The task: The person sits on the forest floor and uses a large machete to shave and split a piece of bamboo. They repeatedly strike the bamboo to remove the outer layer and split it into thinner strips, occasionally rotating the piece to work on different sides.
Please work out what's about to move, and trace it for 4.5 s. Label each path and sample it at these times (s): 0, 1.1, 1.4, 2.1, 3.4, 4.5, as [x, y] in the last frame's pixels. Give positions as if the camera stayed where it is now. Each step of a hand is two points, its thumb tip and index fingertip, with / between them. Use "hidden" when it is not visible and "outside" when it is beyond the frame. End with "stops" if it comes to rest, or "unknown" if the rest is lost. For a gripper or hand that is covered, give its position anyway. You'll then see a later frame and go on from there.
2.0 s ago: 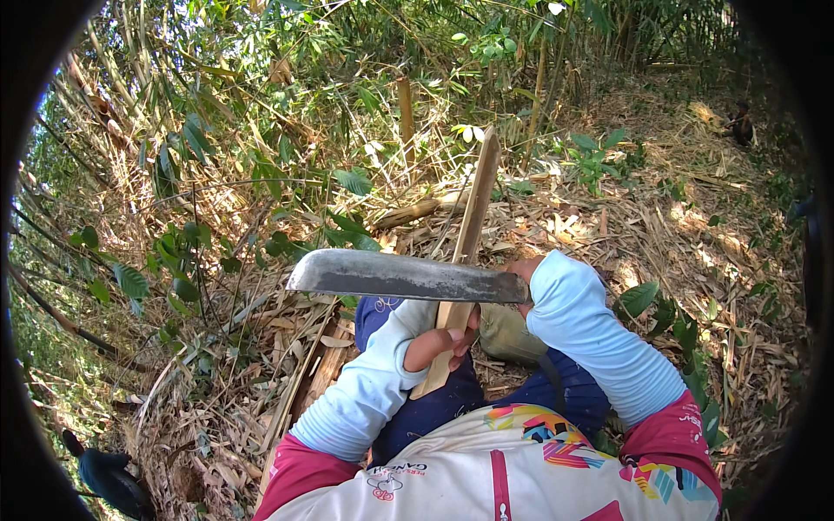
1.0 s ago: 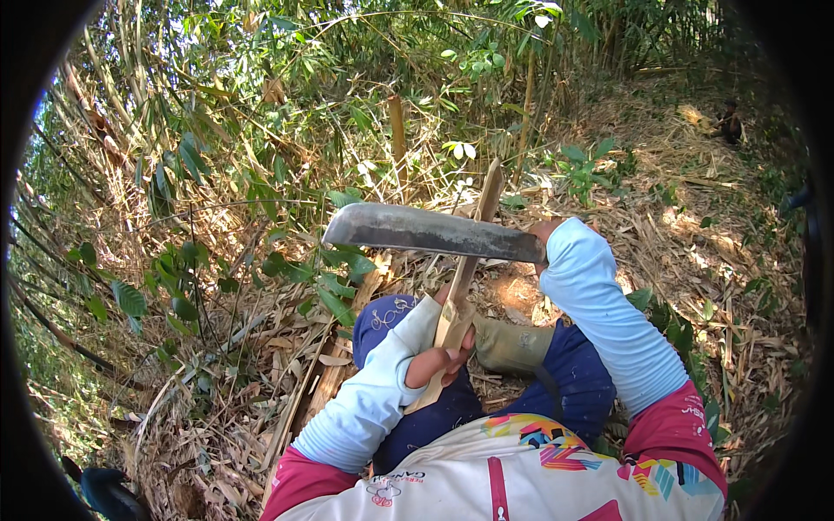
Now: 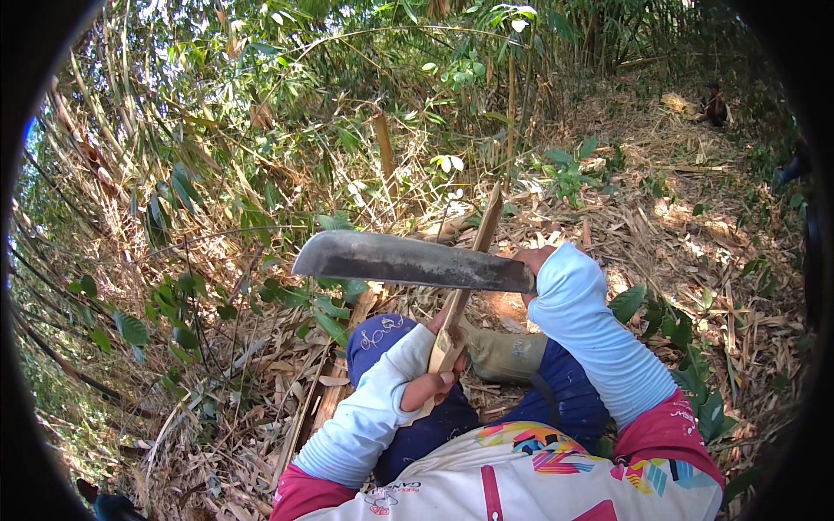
steel machete: [453, 267] [513, 284] [494, 349] [501, 348] hidden [591, 339]
carved bamboo piece: [459, 302] [423, 320] [412, 351] [365, 374] [394, 351] [347, 384]
left hand: [448, 380]/[453, 309] [417, 349]/[436, 306] [405, 323]/[413, 292] [283, 307]/[327, 277] [322, 310]/[349, 310] [285, 346]/[328, 317]
right hand: [528, 291]/[521, 267] [508, 334]/[516, 320] [495, 380]/[508, 358] [505, 374]/[513, 370] [487, 356]/[490, 347] [625, 368]/[620, 355]

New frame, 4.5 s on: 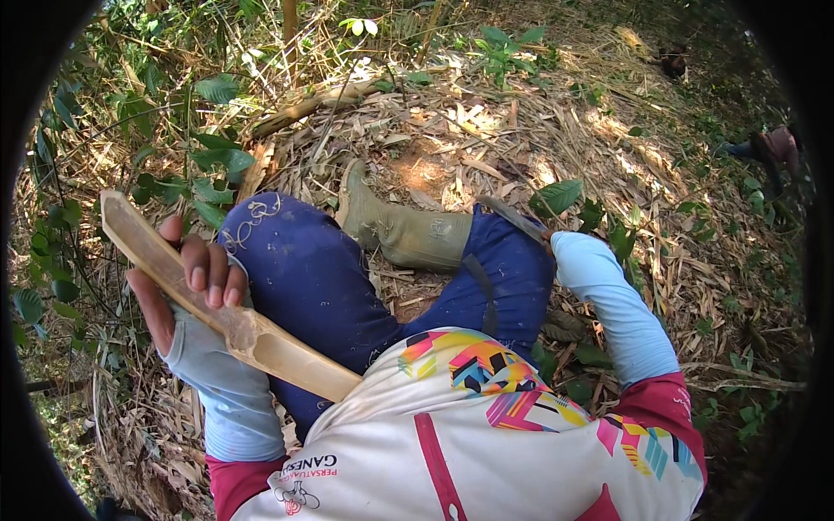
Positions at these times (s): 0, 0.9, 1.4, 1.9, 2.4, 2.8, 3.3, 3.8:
steel machete: [528, 228] [550, 243] [532, 231] [450, 230] [448, 237] [441, 236] stops
carved bamboo piece: [219, 313] [224, 310] [240, 276] [222, 249] [266, 254] [261, 261] [261, 261] [270, 257]
left hand: [126, 275]/[176, 209] [127, 265]/[171, 214] [183, 229]/[204, 192] [152, 208]/[169, 155] [202, 216]/[211, 166] [198, 229]/[223, 177] [212, 252]/[242, 199] [271, 296]/[261, 200]
right hand: [567, 269]/[561, 252] [571, 267]/[558, 272] [552, 272]/[551, 269] [476, 268]/[475, 260] [472, 269]/[470, 264] stops

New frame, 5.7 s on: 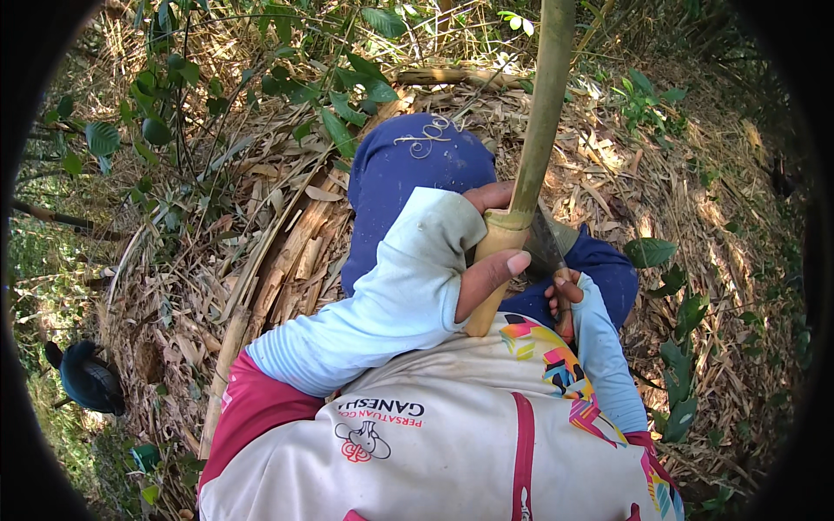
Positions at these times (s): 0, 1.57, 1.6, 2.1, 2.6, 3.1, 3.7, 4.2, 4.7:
steel machete: [550, 250] [553, 248] [553, 248] [598, 219] [614, 146] [440, 276] [439, 278] stops
carved bamboo piece: [532, 172] [536, 173] [537, 173] [535, 166] [533, 166] [538, 181] [540, 188] stops
left hand: [520, 258]/[517, 196] [523, 257]/[521, 210] [523, 258]/[521, 210] [521, 244]/[503, 172] [529, 264]/[506, 179] [555, 308]/[509, 191] [551, 303]/[517, 196] [555, 307]/[519, 202] [539, 308]/[524, 200]
right hand: [557, 279]/[557, 277] [559, 278]/[560, 275] [560, 278]/[560, 275] [590, 263]/[591, 255] [586, 257]/[606, 239] [550, 265]/[551, 247] [548, 259]/[553, 250] [546, 266]/[551, 256] [548, 270]/[555, 260]

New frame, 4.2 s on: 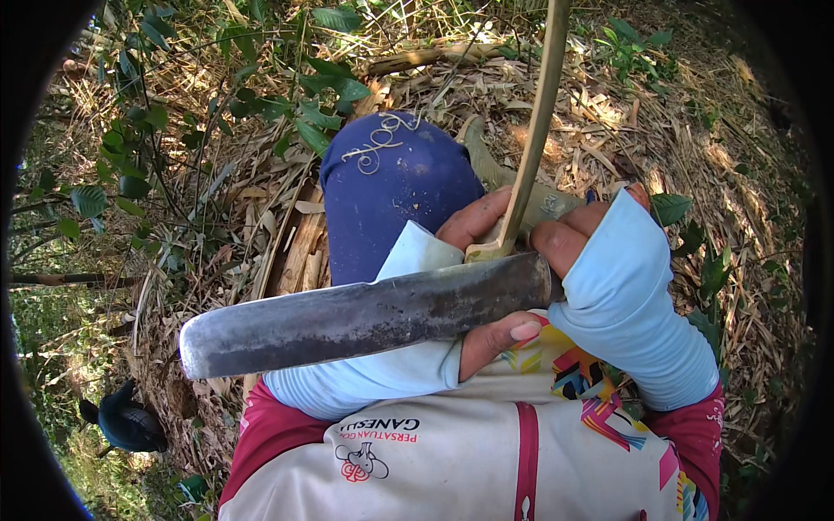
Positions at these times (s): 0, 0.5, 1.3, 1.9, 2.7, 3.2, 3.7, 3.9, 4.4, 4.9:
right hand: [544, 267]/[549, 254] [548, 270]/[554, 257] [543, 270]/[545, 254] [546, 277]/[546, 255] [546, 265]/[558, 269] [546, 275]/[555, 259] [545, 278]/[552, 272] [547, 272]/[555, 271] [547, 279]/[552, 260] [548, 286]/[554, 269]

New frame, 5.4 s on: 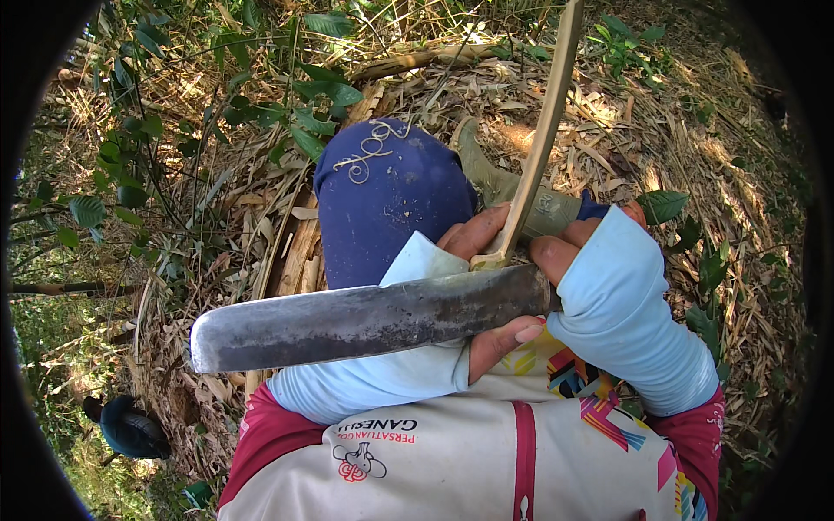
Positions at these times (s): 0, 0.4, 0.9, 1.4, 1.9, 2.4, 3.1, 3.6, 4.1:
left hand: [537, 330]/[507, 216] [539, 331]/[507, 217] [537, 327]/[499, 216] [541, 331]/[510, 215] [538, 330]/[516, 216] [538, 330]/[500, 212] [543, 330]/[497, 189] [539, 330]/[497, 197] [540, 327]/[501, 205]
right hand: [540, 286]/[547, 272] [538, 281]/[547, 272] [535, 276]/[547, 269] [539, 286]/[544, 268] [541, 286]/[547, 270] [539, 287]/[543, 268] [551, 284]/[550, 256] [547, 284]/[546, 258] [557, 287]/[556, 256]

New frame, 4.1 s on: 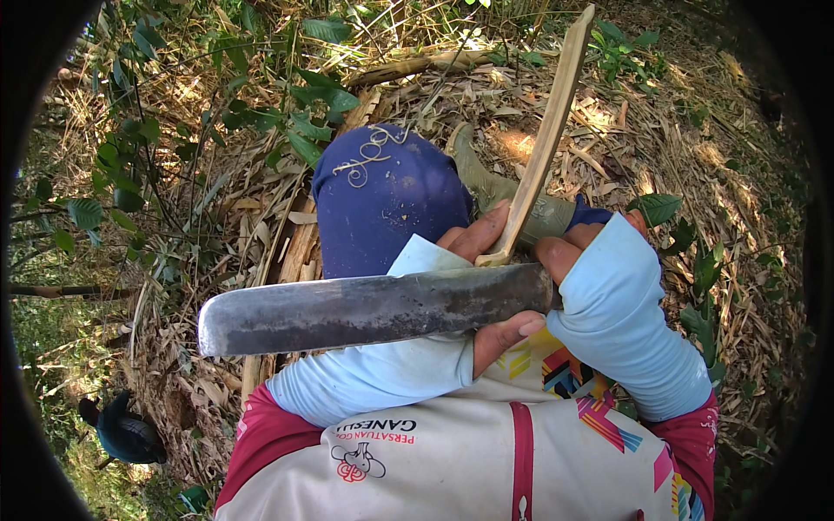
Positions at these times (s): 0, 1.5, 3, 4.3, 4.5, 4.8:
steel machete: [424, 303] [428, 307] [438, 305] stops

